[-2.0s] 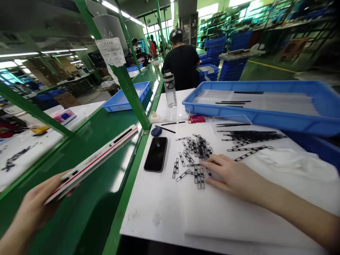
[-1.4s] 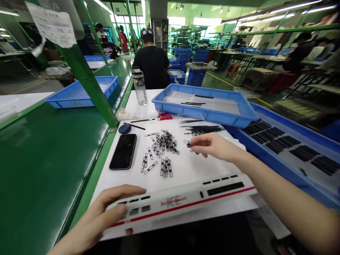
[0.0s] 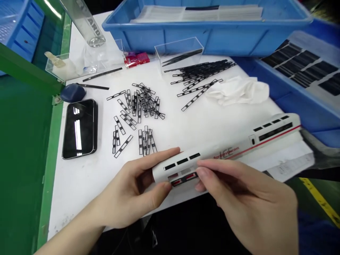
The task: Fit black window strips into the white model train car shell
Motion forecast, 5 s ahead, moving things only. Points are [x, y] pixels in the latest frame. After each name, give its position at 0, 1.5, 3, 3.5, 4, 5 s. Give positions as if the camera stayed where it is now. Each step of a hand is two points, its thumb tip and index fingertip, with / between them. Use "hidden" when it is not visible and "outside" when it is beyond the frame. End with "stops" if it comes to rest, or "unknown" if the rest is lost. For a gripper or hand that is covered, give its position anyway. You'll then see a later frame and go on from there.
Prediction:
white model train car shell: [228, 151] [233, 130] hidden hidden [210, 138] [209, 134]
short black window frame: [184, 178] [181, 170] hidden hidden [179, 167] [179, 165]
left hand: [172, 183]/[181, 151] [173, 182]/[173, 152] unknown
right hand: [197, 168]/[197, 168] [177, 171]/[188, 148] outside outside unknown

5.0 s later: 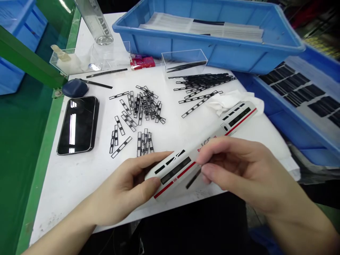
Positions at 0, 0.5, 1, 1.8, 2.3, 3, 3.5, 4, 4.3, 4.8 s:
white model train car shell: [207, 142] [206, 146] [205, 146] [197, 145] [197, 143] [203, 142] [211, 106] [205, 96] [201, 98] [198, 99]
short black window strip: [194, 178] [223, 172] [225, 166] [172, 175] [173, 174] [178, 172] [170, 164] [167, 161] stops
left hand: [165, 176]/[176, 155] [164, 179]/[176, 158] [166, 177]/[178, 157] [162, 179]/[183, 155] [162, 182]/[183, 156] [173, 182]/[186, 160] [163, 178]/[165, 146] [162, 175]/[162, 144] [162, 174]/[161, 142] [161, 172]/[160, 142]
right hand: [197, 167]/[197, 165] [224, 169]/[218, 168] [229, 165]/[215, 159] [179, 169]/[179, 167] [179, 167]/[183, 169] [181, 167]/[188, 167] [164, 172]/[171, 145] [164, 155]/[164, 144] [161, 157]/[163, 147] [163, 152]/[161, 140]

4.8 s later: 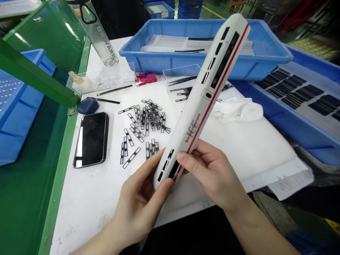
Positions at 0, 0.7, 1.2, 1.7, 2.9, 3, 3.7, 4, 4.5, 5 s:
white model train car shell: [200, 112] [204, 108] [196, 109] [190, 111] [191, 108] [193, 105] [221, 110] [217, 110] [213, 112] [210, 110]
short black window strip: [175, 168] [175, 166] [175, 164] [176, 161] [176, 161] [175, 163] [184, 176] [182, 174] [180, 168] [180, 170]
left hand: [172, 180]/[169, 151] [171, 178]/[171, 151] [174, 182]/[171, 148] [177, 184]/[173, 149] [176, 182]/[172, 148] [175, 179]/[173, 149] [179, 187]/[181, 155] [177, 186]/[176, 153] [174, 182]/[175, 150] [175, 184]/[175, 149]
right hand: [173, 161]/[170, 150] [177, 165]/[169, 151] [169, 166]/[168, 156] [167, 172]/[166, 159] [169, 165]/[166, 155] [167, 167]/[163, 157] [184, 172]/[182, 160] [183, 164]/[181, 158] [185, 162]/[180, 150] [177, 166]/[176, 153]

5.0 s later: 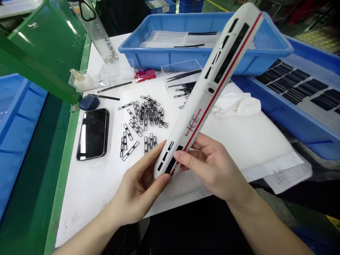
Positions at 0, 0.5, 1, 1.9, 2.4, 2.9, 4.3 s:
white model train car shell: [202, 103] [188, 103] [191, 95] [170, 180] [176, 177] [172, 184] [186, 163]
short black window strip: [174, 160] [170, 154] [173, 157] hidden hidden hidden hidden
long black window frame: hidden hidden hidden [215, 98] [191, 103] [213, 141] [204, 132]
left hand: [170, 174]/[169, 141] [170, 176]/[166, 141] [177, 189]/[168, 144] [208, 168]/[197, 157] [190, 180]/[204, 156] [180, 186]/[203, 165] [193, 164]/[204, 145]
right hand: [170, 156]/[170, 144] [164, 171]/[165, 151] [166, 174]/[164, 157] [277, 133]/[273, 134] [184, 108]/[183, 112] [211, 146]/[199, 142] [217, 133]/[226, 136]

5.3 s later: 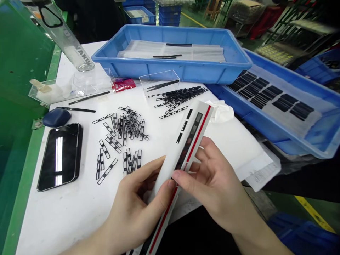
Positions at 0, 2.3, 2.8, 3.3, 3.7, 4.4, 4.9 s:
white model train car shell: [170, 181] hidden hidden [157, 185] [152, 191] [151, 167] [153, 166]
long black window frame: [188, 145] hidden hidden [174, 148] [173, 154] [158, 130] [162, 129]
long black window strip: hidden [157, 54] [145, 38] [162, 89] [184, 160] [212, 150] [200, 149]
right hand: [173, 171]/[178, 143] [160, 59]/[161, 57] [164, 42]/[161, 42] unknown

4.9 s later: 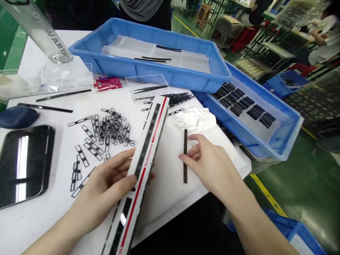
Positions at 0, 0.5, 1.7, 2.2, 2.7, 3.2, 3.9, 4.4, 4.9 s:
white model train car shell: [138, 177] [141, 183] [142, 180] [142, 183] [147, 186] [148, 195] [152, 200] [152, 200] [156, 200]
long black window strip: [185, 156] [185, 128] [153, 139] [151, 141] [158, 147] [160, 150] [165, 157] [166, 159] [169, 160]
left hand: [142, 171]/[143, 152] [145, 181]/[143, 148] [149, 182]/[145, 154] [149, 183]/[147, 154] [151, 189]/[147, 156] [152, 194]/[147, 157] [154, 199]/[152, 161] [154, 198]/[152, 161] [154, 203]/[155, 165]
right hand: [182, 154]/[187, 139] [174, 148]/[176, 145] [143, 164]/[155, 134] [138, 175]/[144, 152] [151, 148]/[152, 138] [156, 137]/[158, 131] [168, 119]/[170, 119] [170, 113]/[176, 119] [180, 115]/[185, 126]

